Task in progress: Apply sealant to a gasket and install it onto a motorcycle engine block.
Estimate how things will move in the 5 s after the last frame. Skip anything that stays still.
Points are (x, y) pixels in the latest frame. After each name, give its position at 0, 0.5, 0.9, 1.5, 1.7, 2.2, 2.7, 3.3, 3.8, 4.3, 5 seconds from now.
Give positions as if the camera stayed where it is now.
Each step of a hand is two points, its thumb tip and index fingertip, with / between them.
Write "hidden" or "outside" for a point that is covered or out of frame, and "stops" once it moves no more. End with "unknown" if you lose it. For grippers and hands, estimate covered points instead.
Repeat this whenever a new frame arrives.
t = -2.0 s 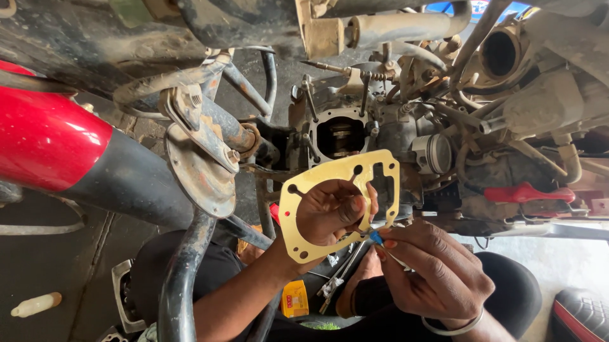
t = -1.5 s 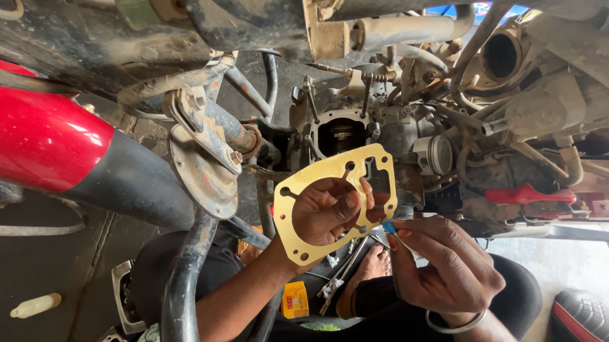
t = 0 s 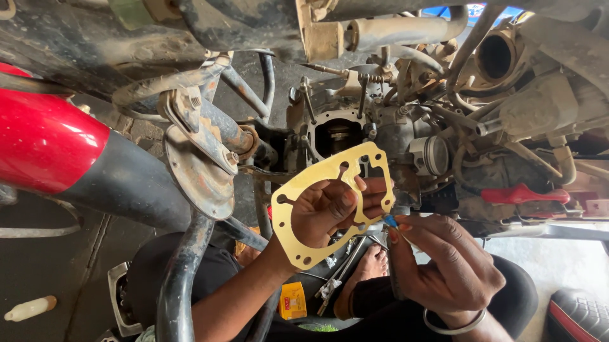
yellow paper gasket: (333, 204) (337, 210) (335, 209) (339, 211) (342, 214) (343, 217) (348, 223) (352, 224) (349, 225) (357, 238) (356, 242)
small sealant tube with blue neck: (400, 231) (405, 230) (406, 228) (407, 227) (407, 227) (411, 225) (416, 226) (420, 225) (416, 228) (424, 224) (420, 226)
left hand: (348, 196)/(365, 189) (352, 203)/(362, 202) (354, 202)/(366, 201) (353, 203)/(367, 200) (357, 206)/(372, 204) (361, 211)/(375, 198) (369, 213)/(386, 197) (372, 216)/(389, 201) (370, 218)/(386, 204) (381, 231)/(396, 207) (378, 232)/(391, 213)
right hand: (395, 222)/(409, 221) (401, 221)/(416, 220) (404, 219)/(419, 219) (404, 219)/(419, 220) (404, 217)/(419, 218) (412, 212)/(425, 215) (415, 212)/(429, 216) (419, 213)/(433, 215) (415, 214)/(427, 218) (423, 211)/(438, 215) (420, 214)/(436, 218)

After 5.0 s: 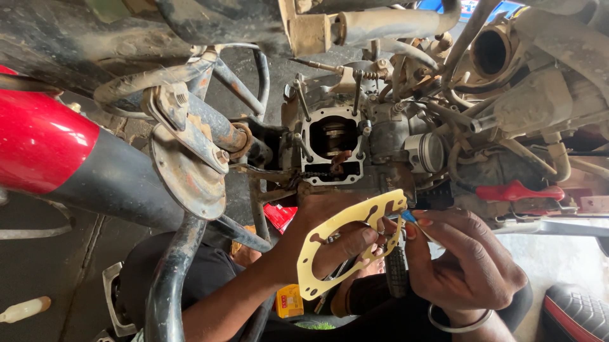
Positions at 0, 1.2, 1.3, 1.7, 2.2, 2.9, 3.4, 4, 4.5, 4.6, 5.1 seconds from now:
yellow paper gasket: (351, 240) (352, 242) (351, 242) (354, 246) (358, 252) (344, 220) (331, 202) (320, 208) (331, 213) stops
small sealant tube with blue neck: (417, 224) (414, 225) (417, 223) (415, 223) (419, 223) (430, 238) (409, 222) (409, 209) (394, 195) (391, 198) (396, 198)
left hand: (374, 231)/(387, 211) (375, 234)/(390, 214) (374, 232)/(390, 210) (378, 238)/(390, 224) (384, 244)/(396, 233) (364, 211)/(388, 196) (340, 188)/(352, 175) (333, 188)/(335, 172) (343, 196)/(341, 181) (338, 193)/(339, 179) (338, 194)/(338, 179)
right hand: (416, 212)/(433, 216) (409, 213)/(425, 217) (416, 212)/(431, 216) (413, 212)/(429, 213) (417, 212)/(435, 213) (422, 227)/(442, 225) (399, 220)/(415, 215) (397, 216)/(410, 206) (396, 185)/(399, 185) (402, 191)/(398, 188) (409, 190)/(401, 186)

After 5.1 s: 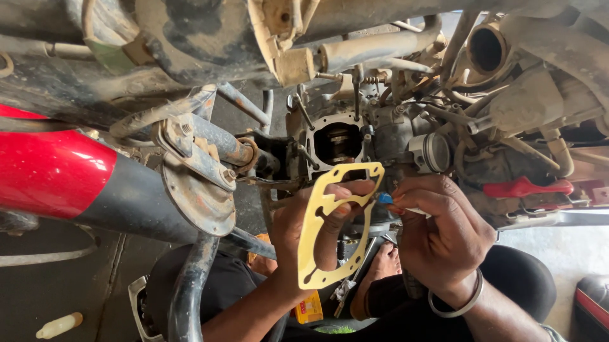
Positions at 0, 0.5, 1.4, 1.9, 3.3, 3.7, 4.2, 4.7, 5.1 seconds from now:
yellow paper gasket: (338, 224) (335, 221) (336, 218) (330, 213) (321, 207) (353, 170) (347, 158) (353, 165) (360, 166)
small sealant tube with blue neck: (402, 204) (404, 209) (389, 216) (377, 227) (372, 236) (397, 208) (392, 200) (411, 191) (403, 194)
left hand: (346, 203)/(344, 190) (338, 203)/(343, 192) (339, 201)/(343, 189) (334, 196)/(342, 187) (336, 196)/(339, 169) (349, 198)/(365, 175) (352, 194)/(370, 161) (361, 199)/(371, 171) (365, 204)/(369, 178)
right hand: (415, 195)/(405, 193) (420, 204)/(413, 198) (396, 204)/(393, 206) (383, 220)/(380, 217) (369, 242)/(371, 235) (397, 214)/(395, 202) (389, 205)/(390, 195) (403, 188)/(416, 185) (398, 192)/(405, 185)

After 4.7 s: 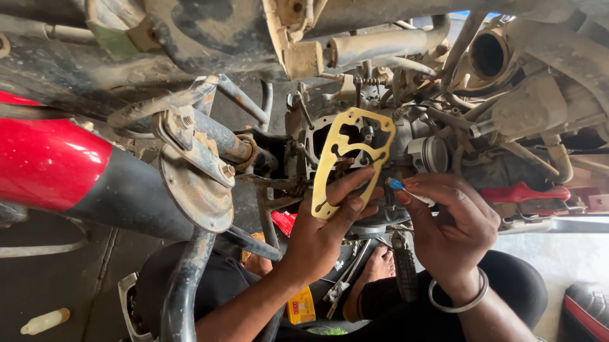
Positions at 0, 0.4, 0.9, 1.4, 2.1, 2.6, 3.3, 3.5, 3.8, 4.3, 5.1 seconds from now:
yellow paper gasket: (352, 164) (359, 165) (363, 165) (361, 163) (362, 160) (365, 157) (371, 158) (370, 157) (370, 158) (368, 154) (358, 145)
small sealant tube with blue neck: (409, 192) (402, 195) (402, 203) (408, 202) (398, 210) (407, 201) (391, 219) (400, 212) (394, 213) (395, 215) (387, 223)
left hand: (359, 198)/(369, 170) (363, 204)/(368, 178) (368, 215)/(369, 179) (366, 216)/(367, 176) (369, 216)/(365, 175) (368, 215)/(366, 175) (370, 221)/(370, 176) (370, 218)/(370, 175) (371, 219)/(371, 176) (369, 214)/(367, 173) (361, 205)/(360, 165)
right hand: (402, 188)/(414, 186) (396, 192)/(404, 185) (410, 196)/(405, 192) (403, 191)/(409, 191) (413, 208)/(399, 199) (410, 194)/(408, 189) (398, 213)/(389, 206) (407, 206)/(400, 199) (409, 212)/(394, 200) (409, 213)/(394, 203) (391, 212)/(386, 210)

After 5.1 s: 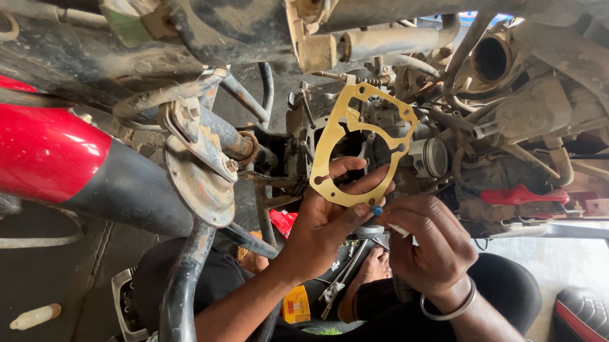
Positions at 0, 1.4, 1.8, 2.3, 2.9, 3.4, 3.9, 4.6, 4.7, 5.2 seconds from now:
yellow paper gasket: (363, 144) (379, 150) (374, 143) (386, 155) (373, 144) (395, 157) (393, 155) (402, 161) stops
small sealant tube with blue neck: (390, 222) (418, 216) (424, 196) (428, 190) (415, 211) (407, 214) (408, 215) (394, 226) stops
left hand: (364, 205)/(363, 164) (366, 207)/(378, 178) (370, 209)/(376, 190) (378, 213)/(378, 195) (366, 203)/(376, 177) (376, 214)/(383, 182) (374, 210)/(382, 179) (375, 223)/(387, 185) stops
right hand: (394, 211)/(390, 210) (405, 203)/(426, 205) (426, 197)/(423, 188) (423, 193)/(424, 181) (402, 201)/(421, 201) (413, 201)/(411, 203) (413, 201)/(412, 203) (392, 209)/(398, 212) (393, 210)/(397, 213) (397, 213)/(400, 213)

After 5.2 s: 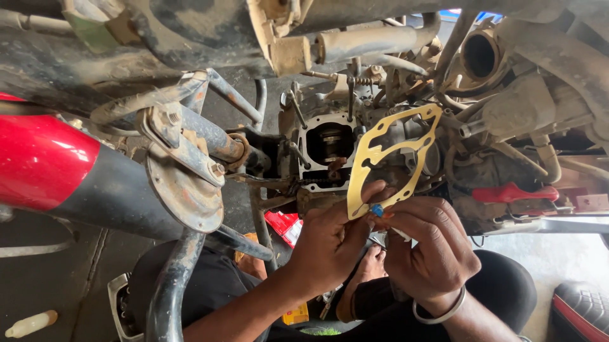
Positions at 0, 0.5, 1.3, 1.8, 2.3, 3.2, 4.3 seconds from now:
yellow paper gasket: (393, 160) (395, 159) (376, 148) (378, 173) (370, 176) (365, 162) (375, 177)
small sealant tube with blue neck: (389, 224) (384, 227) (431, 192) (433, 192) (431, 189) (413, 242) (410, 231)
left hand: (367, 222)/(379, 182) (368, 226)/(381, 185) (368, 212)/(381, 183) (365, 219)/(373, 188) (354, 227)/(375, 195) (360, 226)/(367, 202) (369, 233)/(375, 217)
right hand: (389, 211)/(391, 212) (388, 212)/(387, 213) (433, 196)/(428, 185) (437, 196)/(431, 187) (435, 189)/(425, 180) (401, 225)/(418, 226) (414, 215)/(416, 218)

